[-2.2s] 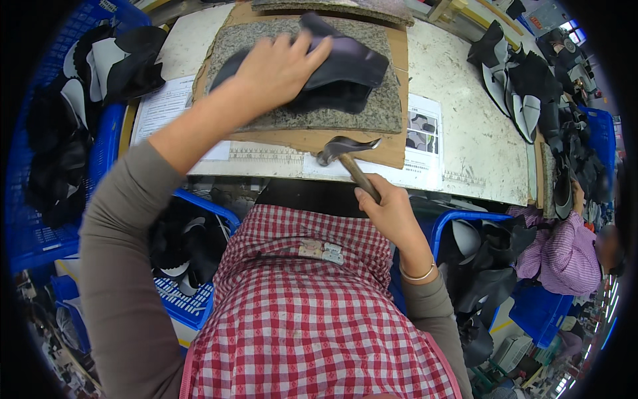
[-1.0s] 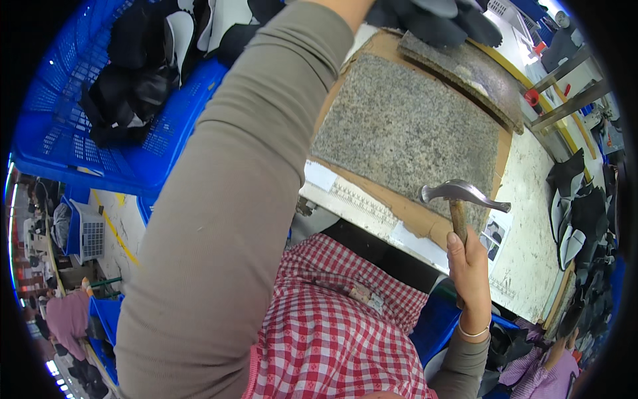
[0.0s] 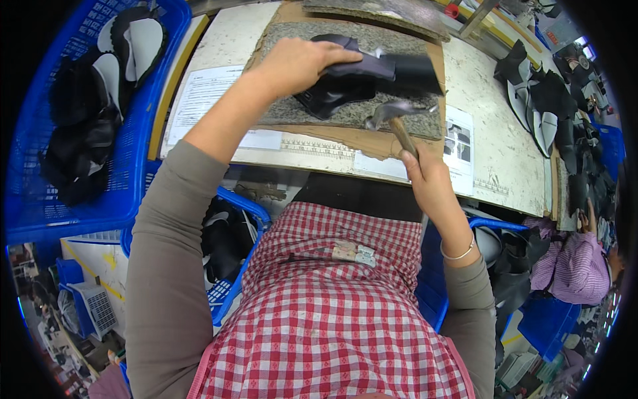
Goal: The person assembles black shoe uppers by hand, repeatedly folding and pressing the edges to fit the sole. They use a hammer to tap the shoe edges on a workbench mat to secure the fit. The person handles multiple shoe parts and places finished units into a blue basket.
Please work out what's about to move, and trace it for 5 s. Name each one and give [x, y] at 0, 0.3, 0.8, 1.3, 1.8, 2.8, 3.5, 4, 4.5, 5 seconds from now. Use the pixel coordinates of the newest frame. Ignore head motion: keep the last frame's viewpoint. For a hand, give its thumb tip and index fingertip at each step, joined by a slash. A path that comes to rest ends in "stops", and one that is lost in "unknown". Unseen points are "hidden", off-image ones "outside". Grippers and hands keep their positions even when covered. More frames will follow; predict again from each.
wooden-handled hammer: [399, 128] [366, 83] [355, 79] [368, 99] [396, 96] [404, 103] [452, 123] [491, 119] [476, 116] [476, 116]
black shoe upper: [359, 72] [366, 72] [368, 76] [369, 67] [334, 106] [363, 86] outside outside stops
left hand: [326, 57]/[359, 50] [347, 53]/[355, 43] [346, 48]/[334, 42] [319, 89]/[298, 68] [379, 54]/[398, 30] [347, 100]/[352, 51] outside [215, 125]/[208, 105] [161, 86]/[150, 75] [157, 71]/[135, 59]
right hand: [403, 152]/[409, 156] [372, 105]/[389, 108] [372, 108]/[385, 102] [381, 124]/[384, 130] [402, 130]/[412, 128] [409, 124]/[420, 124] [444, 154]/[446, 148] [486, 140]/[494, 130] [456, 104]/[452, 115] [477, 133]/[470, 128]

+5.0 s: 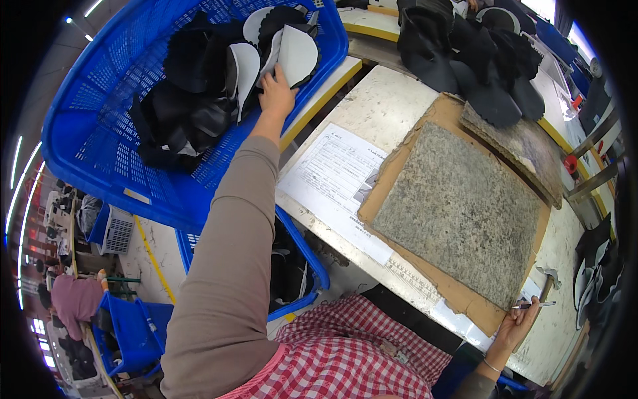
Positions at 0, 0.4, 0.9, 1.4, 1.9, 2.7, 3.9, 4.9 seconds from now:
pen: [532, 305] [530, 297] [495, 277] [483, 256] [503, 278] [498, 320] [496, 283] [494, 330]
black shoe upper with white lining: [291, 55] [349, 71] [429, 180] [423, 181] [439, 180] [571, 277] stops
black shoe upper with white lining: hidden hidden [357, 102] [353, 118] [353, 118] [366, 114] [481, 203] [520, 219]
left hand: [294, 92]/[277, 65] [335, 104]/[350, 97] [431, 253]/[446, 222] [433, 249]/[454, 210] [422, 201]/[435, 168] [382, 105]/[393, 79] [472, 230]/[483, 222] [525, 238]/[521, 223]
right hand: [536, 306]/[534, 299] [539, 301]/[535, 300] [473, 258]/[474, 259] [462, 241]/[467, 250] [493, 256]/[488, 257] [491, 303]/[485, 297] [483, 261]/[486, 268] [488, 306]/[478, 307]

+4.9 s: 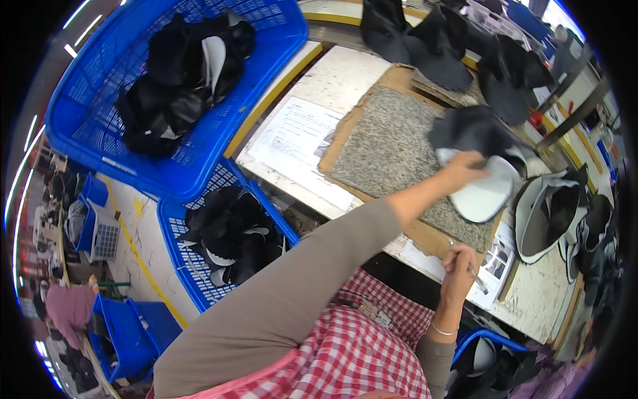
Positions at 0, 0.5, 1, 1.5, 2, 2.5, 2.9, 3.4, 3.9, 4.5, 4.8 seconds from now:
pen: [473, 272] [456, 290] [422, 335] [426, 337] [438, 323] [419, 289] [470, 313] [458, 212] [455, 213] [477, 220] [469, 221]
black shoe upper with white lining: [478, 160] [493, 176] stops
black shoe upper with white lining: [213, 60] [213, 60] [213, 60] [213, 60] [213, 60] [248, 61] [311, 15] [412, 148] [410, 148] [422, 155] [410, 129]
large blue plastic basket: [174, 90] [174, 90] [180, 93] [173, 112] [191, 91] [204, 87] stops
left hand: [489, 180]/[484, 169] [202, 121]/[151, 126] [152, 167]/[133, 166] [144, 188]/[127, 182] [141, 161]/[129, 148] [262, 107]/[237, 80] [318, 49]/[326, 37] [416, 175]/[434, 163] [410, 168]/[433, 161] [424, 139]/[442, 113] [391, 75]/[386, 69]
right hand: [461, 248]/[451, 250] [443, 271]/[428, 274] [404, 316]/[392, 311] [414, 313]/[400, 311] [431, 297]/[417, 299] [404, 268]/[392, 274] [469, 288]/[450, 287] [433, 199]/[439, 209] [430, 196]/[437, 209] [460, 200]/[463, 216] [446, 204]/[450, 218]

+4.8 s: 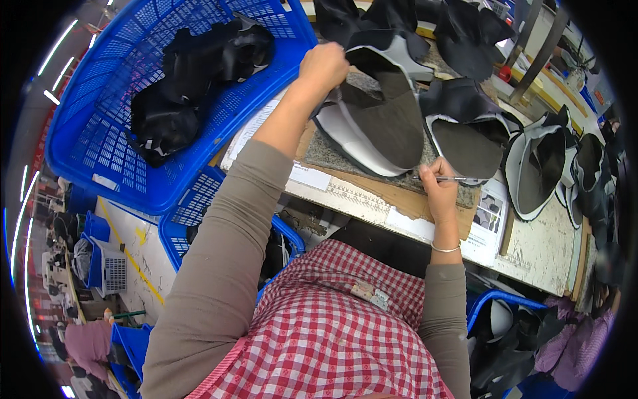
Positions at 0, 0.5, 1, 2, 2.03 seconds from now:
pen: [449, 179] [449, 184] [431, 171] [363, 156] [367, 153]
black shoe upper with white lining: [374, 105] [480, 88] stops
black shoe upper: [221, 55] [221, 55] [221, 55] [294, 137] [293, 135]
left hand: [343, 58]/[339, 54] [321, 31]/[312, 2] [195, 70]/[184, 64] [300, 145]/[303, 134] [291, 144]/[289, 129]
right hand: [422, 166]/[430, 179] [413, 174]/[420, 183] [401, 165]/[411, 175] [339, 144]/[360, 112] [345, 139]/[367, 108]

